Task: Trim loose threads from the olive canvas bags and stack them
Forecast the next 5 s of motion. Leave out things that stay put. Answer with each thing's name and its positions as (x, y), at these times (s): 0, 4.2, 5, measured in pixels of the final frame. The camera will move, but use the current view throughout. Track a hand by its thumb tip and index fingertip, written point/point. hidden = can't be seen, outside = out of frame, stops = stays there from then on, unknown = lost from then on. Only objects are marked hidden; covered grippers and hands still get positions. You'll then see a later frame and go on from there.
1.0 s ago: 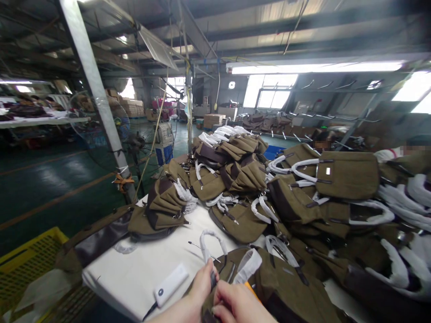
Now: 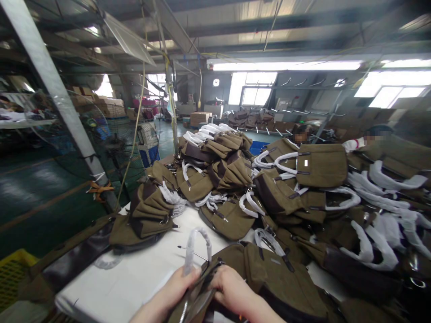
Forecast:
olive canvas bag: (205, 296) (290, 181) (290, 181)
olive canvas bag: (281, 283) (290, 282) (211, 283)
left hand: (203, 274)/(194, 283) (194, 281)/(196, 278) (206, 239)/(211, 260)
right hand: (213, 295)/(209, 299) (268, 245)/(266, 254) (231, 254)/(226, 256)

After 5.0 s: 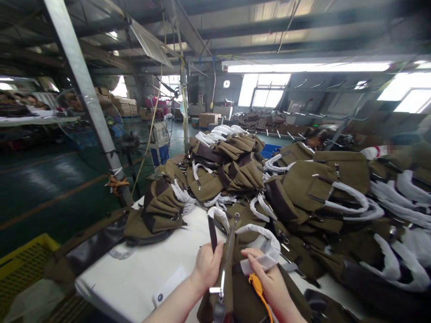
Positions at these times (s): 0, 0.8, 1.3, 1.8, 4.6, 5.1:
olive canvas bag: (232, 283) (223, 297) (224, 300) (229, 298) hidden (256, 206)
right hand: (248, 257)/(242, 258) (225, 320)/(223, 307) outside/(223, 305) (242, 264)/(241, 266) unknown

